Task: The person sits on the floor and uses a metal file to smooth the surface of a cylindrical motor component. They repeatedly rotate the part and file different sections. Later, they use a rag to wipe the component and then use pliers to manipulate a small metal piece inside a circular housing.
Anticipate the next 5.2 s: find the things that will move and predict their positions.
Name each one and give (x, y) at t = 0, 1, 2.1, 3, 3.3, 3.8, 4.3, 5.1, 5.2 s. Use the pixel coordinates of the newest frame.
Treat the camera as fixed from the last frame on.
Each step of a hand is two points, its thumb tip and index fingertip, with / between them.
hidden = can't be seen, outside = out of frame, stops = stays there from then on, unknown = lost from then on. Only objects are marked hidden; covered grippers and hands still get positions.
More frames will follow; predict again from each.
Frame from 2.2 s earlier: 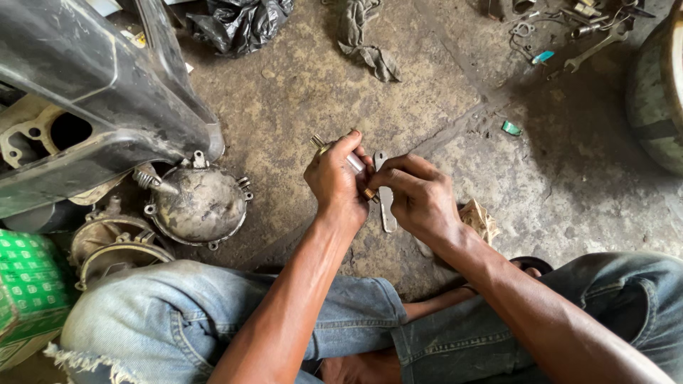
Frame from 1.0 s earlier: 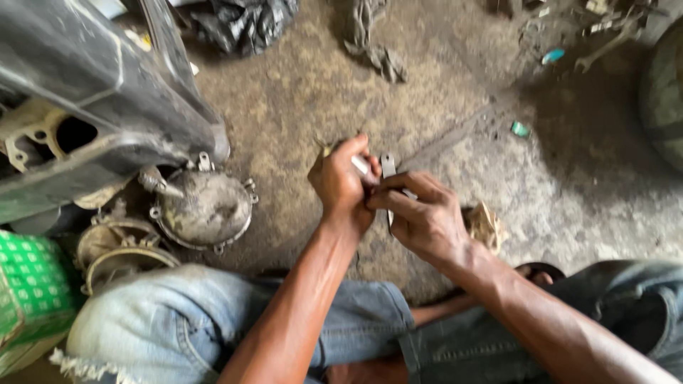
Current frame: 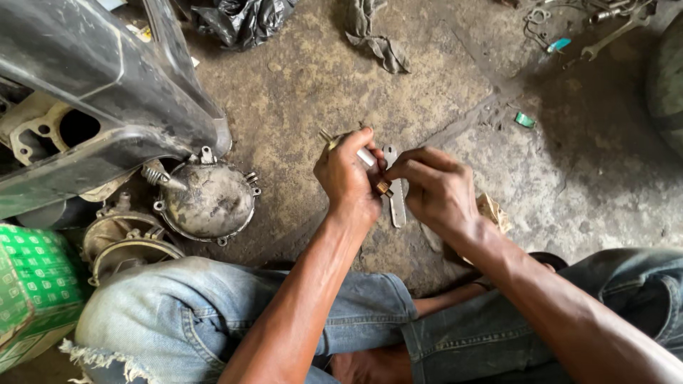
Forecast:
left hand: (366, 134)/(362, 135) (368, 134)/(362, 134) (369, 128)/(372, 125) (355, 125)/(356, 132) (352, 121)/(354, 121) (373, 120)/(371, 132) (351, 126)/(350, 136) (350, 133)/(352, 136) (348, 132)/(352, 142)
right hand: (420, 176)/(391, 174) (416, 185)/(387, 186) (444, 147)/(421, 138) (415, 193)/(380, 187) (436, 138)/(423, 134) (398, 168)/(393, 172) (382, 177)/(389, 180) (387, 169)/(393, 171) (386, 173)/(393, 172)

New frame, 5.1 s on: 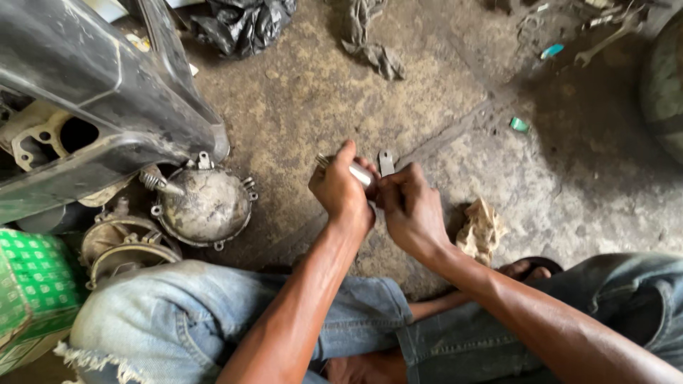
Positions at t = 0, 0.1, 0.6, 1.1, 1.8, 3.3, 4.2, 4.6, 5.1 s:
cylindrical motor armature: (356, 174) (356, 174) (358, 174) (365, 174) (377, 200) hidden hidden hidden hidden
small piece of sandpaper: hidden hidden (384, 182) (408, 166) hidden hidden hidden hidden hidden
left hand: (349, 143)/(351, 146) (347, 143)/(351, 152) (352, 142)/(353, 150) (359, 145)/(357, 145) (374, 190)/(357, 198) (355, 191)/(361, 176) (368, 193)/(361, 196) (372, 210)/(367, 196) (364, 204)/(366, 198)
right hand: (385, 179)/(391, 181) (384, 183)/(391, 182) (393, 177)/(398, 176) (416, 156)/(417, 146) (407, 187)/(404, 181) (401, 189)/(398, 189) (403, 192)/(401, 190) (397, 187)/(396, 181) (398, 194)/(395, 188)

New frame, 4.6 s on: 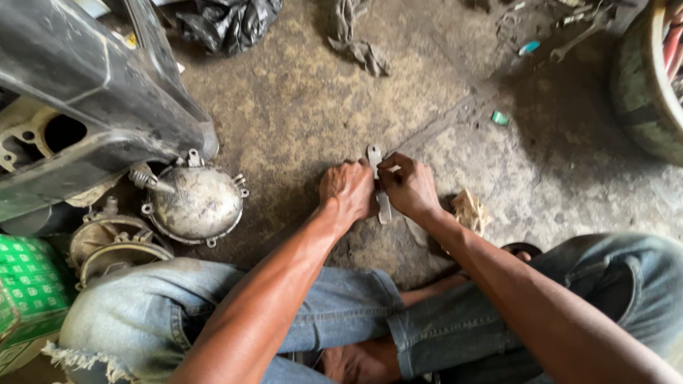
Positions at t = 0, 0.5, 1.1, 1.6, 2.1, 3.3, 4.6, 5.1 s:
left hand: (362, 198)/(357, 184) (354, 192)/(355, 187) (347, 178)/(355, 159) (351, 184)/(356, 163) (355, 191)/(357, 173) (354, 186)/(355, 174) stops

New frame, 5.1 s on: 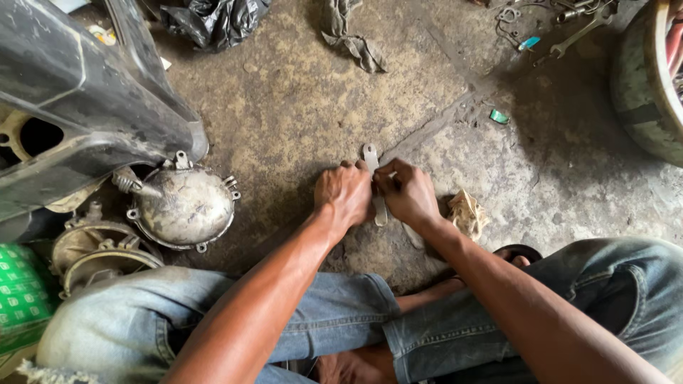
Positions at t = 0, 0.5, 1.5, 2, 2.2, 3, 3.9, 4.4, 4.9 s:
cylindrical motor armature: hidden (369, 187) (376, 204) (379, 205) (381, 205) (379, 206) (385, 206) (387, 210) (373, 191)
left hand: (351, 182)/(352, 171) (361, 201)/(359, 180) (360, 149)/(393, 160) (360, 160)/(376, 174) (360, 160)/(381, 178) (362, 153)/(398, 165) (363, 150)/(405, 158) (376, 153)/(410, 166) (355, 136)/(395, 170)
right hand: (385, 177)/(378, 173) (390, 162)/(385, 157) (375, 182)/(362, 174) (375, 172)/(363, 171) (376, 171)/(366, 165) (368, 173)/(365, 170) (369, 182)/(365, 153) (365, 193)/(360, 163) (396, 145)/(390, 124)

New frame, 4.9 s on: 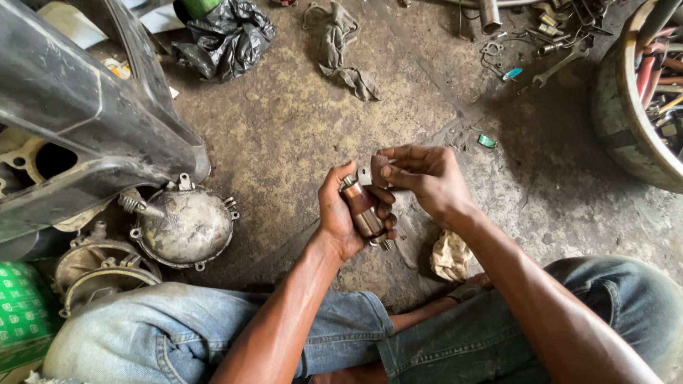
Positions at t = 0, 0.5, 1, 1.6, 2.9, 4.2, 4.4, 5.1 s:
cylindrical motor armature: (365, 215) (376, 228) (375, 230) (371, 220) hidden hidden (366, 198) (368, 200)
small piece of sandpaper: (380, 171) (374, 179) (368, 189) (364, 181) hidden hidden hidden hidden
left hand: (348, 164)/(385, 195) (365, 169)/(404, 192) (363, 166)/(408, 191) (348, 158)/(392, 203) (356, 217)/(358, 208) (355, 202)/(350, 194) (357, 187)/(364, 174) (359, 188)/(367, 177)
right hand: (385, 173)/(380, 154) (367, 203)/(363, 191) (365, 205)/(366, 152) (376, 187)/(369, 175) (391, 187)/(374, 175) (387, 196)/(372, 181) (374, 171)/(366, 190) (387, 176)/(378, 188)

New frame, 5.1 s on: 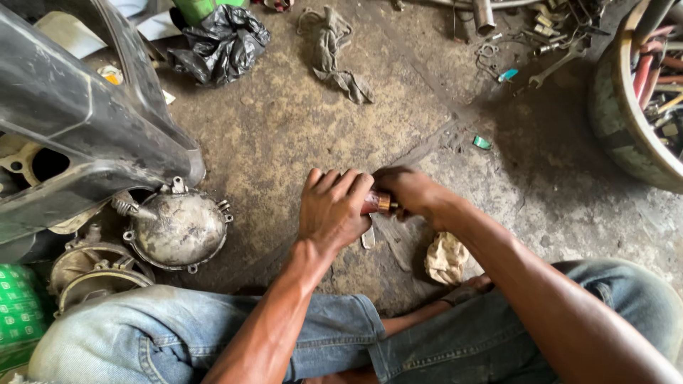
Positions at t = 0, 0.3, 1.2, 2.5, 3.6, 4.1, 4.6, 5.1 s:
cylindrical motor armature: (365, 202) (359, 194) hidden hidden (366, 213) (375, 222) stops
left hand: (356, 190)/(363, 179) (346, 197)/(357, 176) (335, 185)/(338, 197) (341, 203)/(341, 208) (344, 169)/(377, 183) (357, 176)/(387, 186) (355, 171)/(383, 183) (356, 176)/(380, 184)
right hand: (384, 178)/(375, 190) (395, 156)/(394, 167) (359, 195)/(354, 190) (368, 184)/(364, 187) (378, 180)/(354, 180) (366, 188)/(357, 190) (366, 188)/(361, 195) (377, 181)/(367, 194)

